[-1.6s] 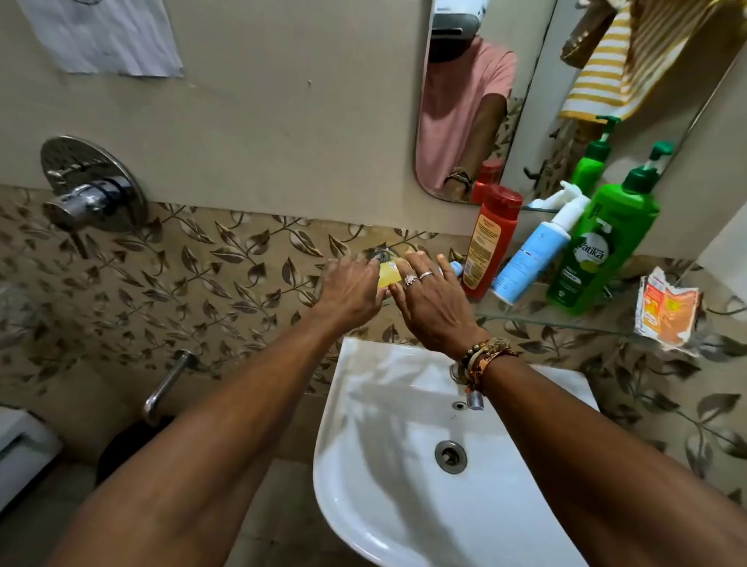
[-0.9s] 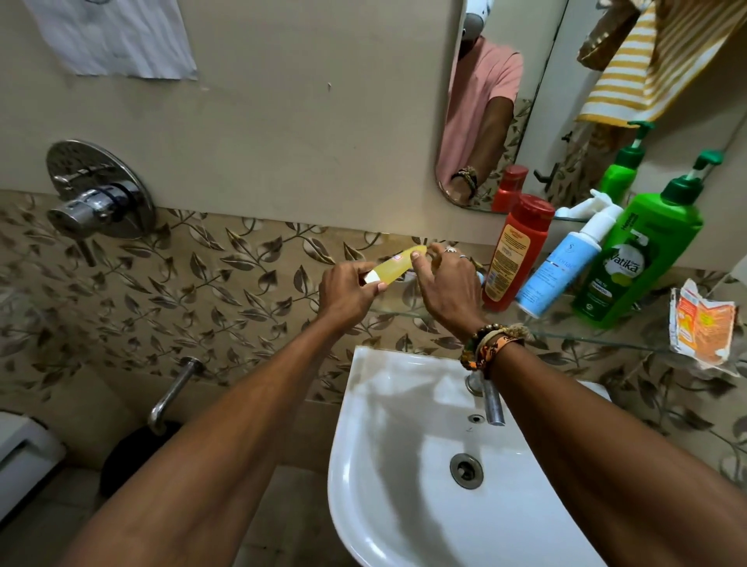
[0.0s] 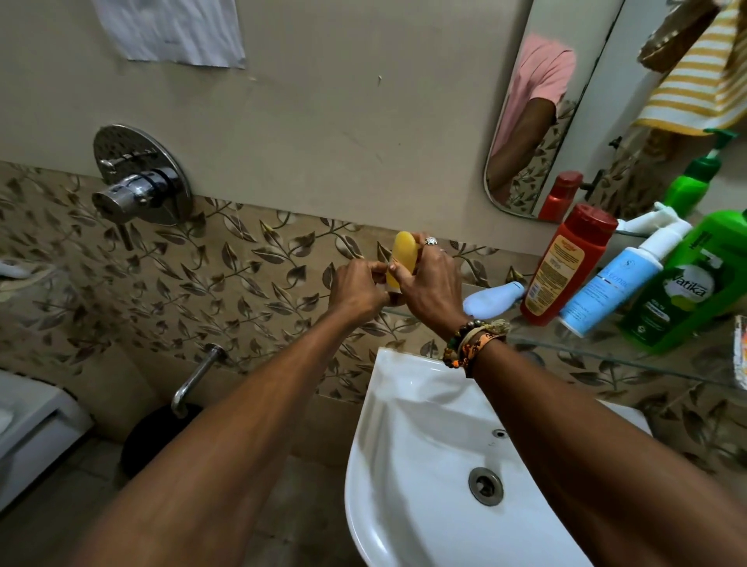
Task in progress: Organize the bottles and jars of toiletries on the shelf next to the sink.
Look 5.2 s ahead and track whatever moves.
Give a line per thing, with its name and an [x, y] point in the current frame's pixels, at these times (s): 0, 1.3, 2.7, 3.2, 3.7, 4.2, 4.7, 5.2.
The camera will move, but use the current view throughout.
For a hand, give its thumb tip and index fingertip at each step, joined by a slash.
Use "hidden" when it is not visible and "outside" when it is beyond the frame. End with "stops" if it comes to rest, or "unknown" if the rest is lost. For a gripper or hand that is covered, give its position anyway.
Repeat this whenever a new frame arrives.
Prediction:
small pale blue tube: [491, 300] [484, 305] [466, 266] [463, 270] [463, 269] [463, 272] [469, 273] [476, 274]
left hand: [403, 296]/[390, 266] [492, 330]/[477, 292] [443, 250]/[448, 240] [435, 273]/[459, 231] [439, 273]/[458, 232] [441, 276]/[458, 233] [512, 257]/[520, 229] [626, 273]/[584, 212]
right hand: [394, 261]/[410, 239] [501, 300]/[492, 283] [454, 274]/[468, 267] [452, 278]/[466, 273] [449, 280]/[462, 275] [443, 290]/[463, 280] [519, 289]/[534, 296] [558, 288]/[603, 255]

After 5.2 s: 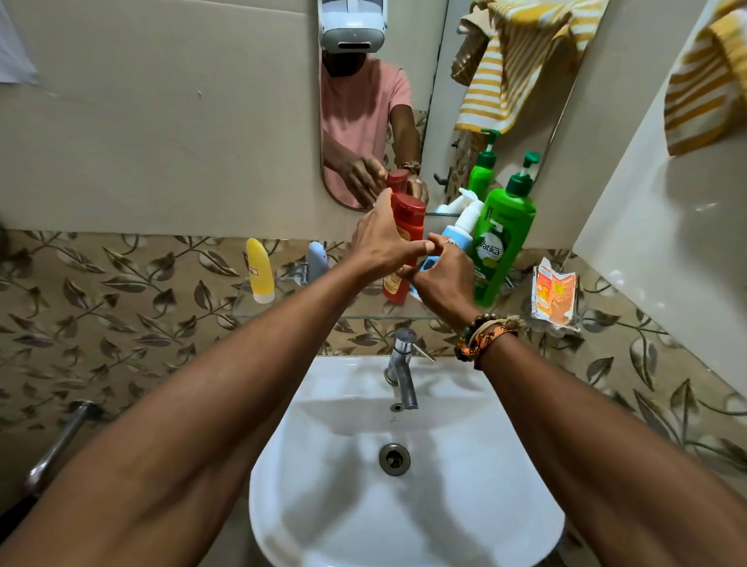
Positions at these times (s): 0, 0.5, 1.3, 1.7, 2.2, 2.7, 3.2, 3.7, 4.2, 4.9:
red bottle: [404, 246] [398, 247] [376, 247] stops
light blue pump bottle: [454, 242] [454, 242] [454, 242] [454, 242] [452, 250] [451, 252] [447, 254] [437, 252] stops
left hand: [436, 245]/[402, 201] [421, 243]/[391, 201] [398, 253]/[360, 203] [381, 227]/[368, 192] [442, 247]/[435, 219] [468, 236]/[444, 211] [468, 237]/[450, 216] [452, 250]/[429, 224] [453, 255]/[432, 225] [446, 264]/[429, 237]
right hand: [396, 266]/[427, 234] [393, 267]/[398, 259] [366, 280]/[379, 265] [422, 271]/[442, 263] [426, 271]/[460, 262] [418, 278]/[437, 273] [418, 275]/[440, 265] [417, 289]/[438, 266] [419, 290]/[438, 270] [420, 297]/[457, 264]

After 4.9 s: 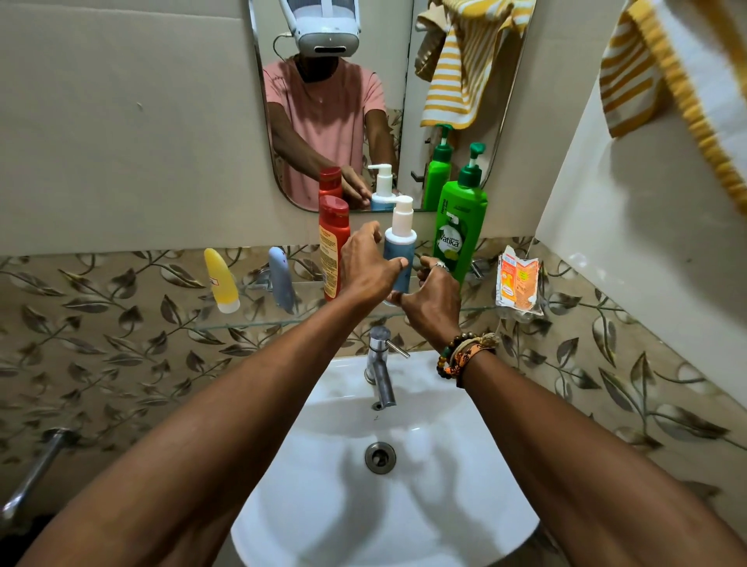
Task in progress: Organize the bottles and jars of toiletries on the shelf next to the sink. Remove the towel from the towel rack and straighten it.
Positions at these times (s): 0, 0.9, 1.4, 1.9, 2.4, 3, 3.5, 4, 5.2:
light blue pump bottle: [399, 253] [394, 263] [399, 255] [398, 256] [397, 260] [400, 237] stops
left hand: [405, 259]/[386, 234] [429, 316]/[408, 294] [421, 287]/[386, 264] [412, 293]/[385, 272] [413, 297]/[381, 273] [427, 311]/[404, 288] [453, 283]/[440, 257] [523, 238]/[510, 167] outside
right hand: [384, 294]/[420, 258] [459, 340]/[499, 315] [449, 280]/[489, 254] [437, 272]/[456, 265] [438, 277]/[458, 267] [478, 271]/[508, 259] [511, 271]/[548, 255] [570, 228]/[626, 195] unknown

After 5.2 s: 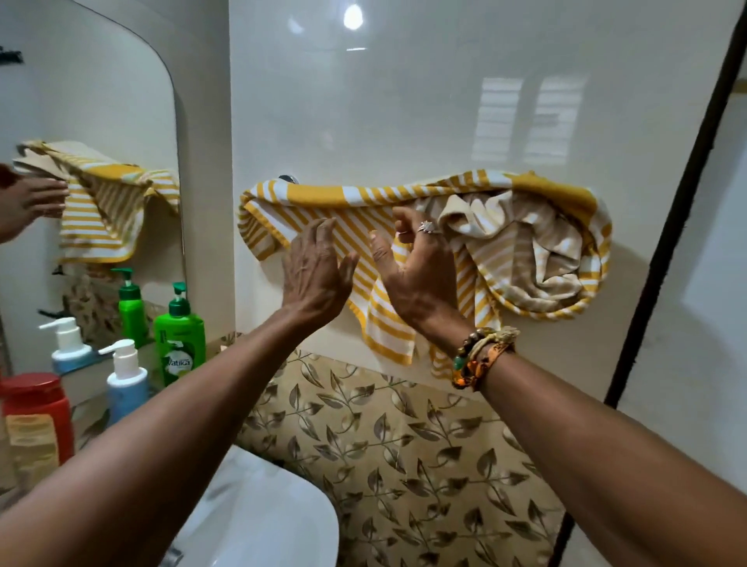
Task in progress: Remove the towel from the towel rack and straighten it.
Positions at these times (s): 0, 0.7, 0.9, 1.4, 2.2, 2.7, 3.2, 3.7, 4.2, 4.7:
yellow and white striped towel: [438, 257] [430, 263] [425, 266] [420, 249] [433, 261] [423, 250] [431, 251] [440, 281] [432, 350] [436, 404]
left hand: [354, 250]/[331, 216] [276, 195]/[240, 221] [276, 209]/[268, 217] [270, 134]/[289, 133] [429, 203]/[410, 191] unknown
right hand: [374, 231]/[394, 215] [433, 190]/[455, 167] [451, 185]/[466, 184] [460, 224]/[465, 217] [453, 178]/[449, 189] [507, 207]/[543, 176] [572, 192]/[558, 166] [523, 207]/[496, 196] [510, 252]/[479, 249] [549, 299]/[529, 306]

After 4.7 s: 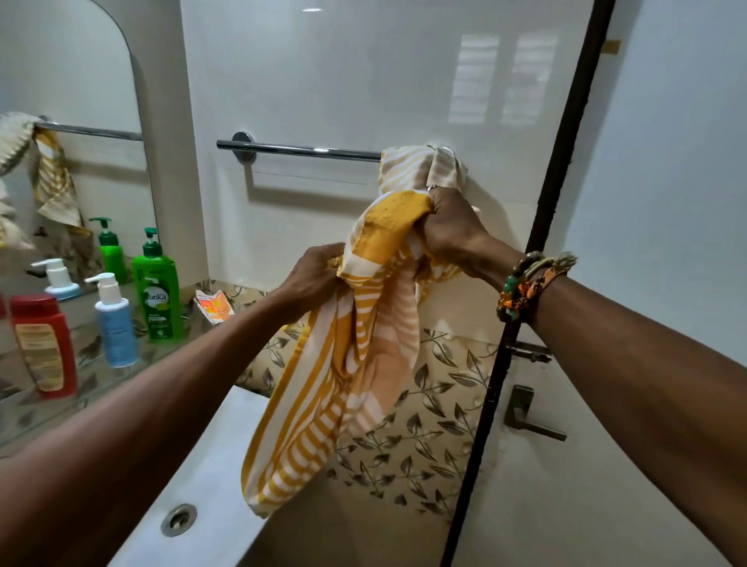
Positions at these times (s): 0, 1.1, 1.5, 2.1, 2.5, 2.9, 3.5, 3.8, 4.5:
yellow and white striped towel: [362, 316] [359, 310] [327, 313] [314, 313] [338, 304] [363, 302] [396, 319] [389, 312] [348, 345]
left hand: [353, 269]/[369, 257] [347, 274]/[355, 269] [308, 282]/[316, 280] [302, 287]/[312, 287] [325, 270]/[331, 268] [363, 268]/[349, 202] [396, 282]/[408, 277] [390, 282]/[405, 270] [338, 339]/[359, 322]
right hand: [419, 217]/[408, 224] [405, 232]/[391, 211] [414, 191]/[437, 199] [409, 173]/[420, 162] [408, 206]/[402, 194] [423, 258]/[410, 257] [419, 259]/[436, 269] [433, 185]/[453, 217] [387, 266]/[385, 251]

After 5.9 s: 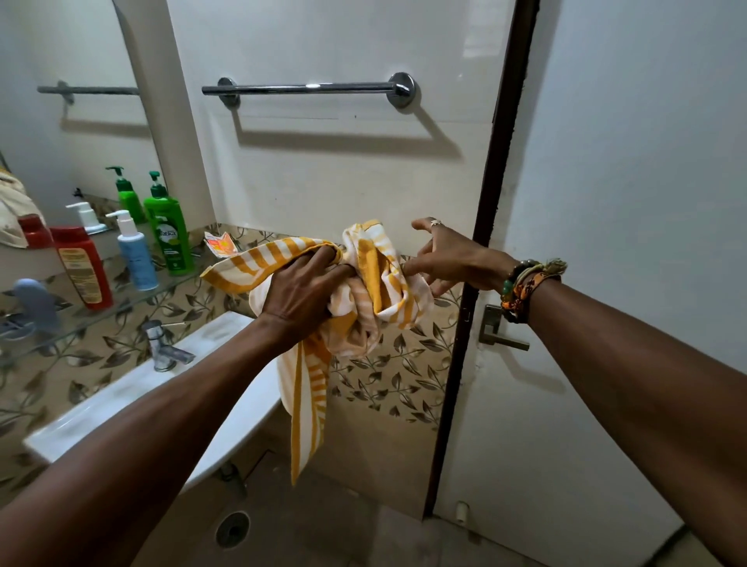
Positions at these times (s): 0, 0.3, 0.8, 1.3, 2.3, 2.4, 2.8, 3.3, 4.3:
yellow and white striped towel: [338, 304] [332, 307] [356, 330] [373, 334] [402, 347] [400, 346] [388, 340] [391, 344] [370, 331]
left hand: [338, 291]/[342, 273] [326, 293]/[335, 267] [326, 292]/[333, 267] [333, 312]/[324, 258] [352, 351]/[361, 320] [366, 343]/[363, 318] [363, 298]/[359, 267] [370, 296]/[376, 281] [298, 287]/[282, 282]
right hand: [398, 271]/[409, 229] [376, 216]/[389, 247] [375, 227]/[386, 253] [391, 180]/[385, 190] [378, 196]/[374, 208] [376, 192]/[372, 204] [371, 165]/[367, 178] [364, 152]/[357, 161] [486, 104]/[483, 107]

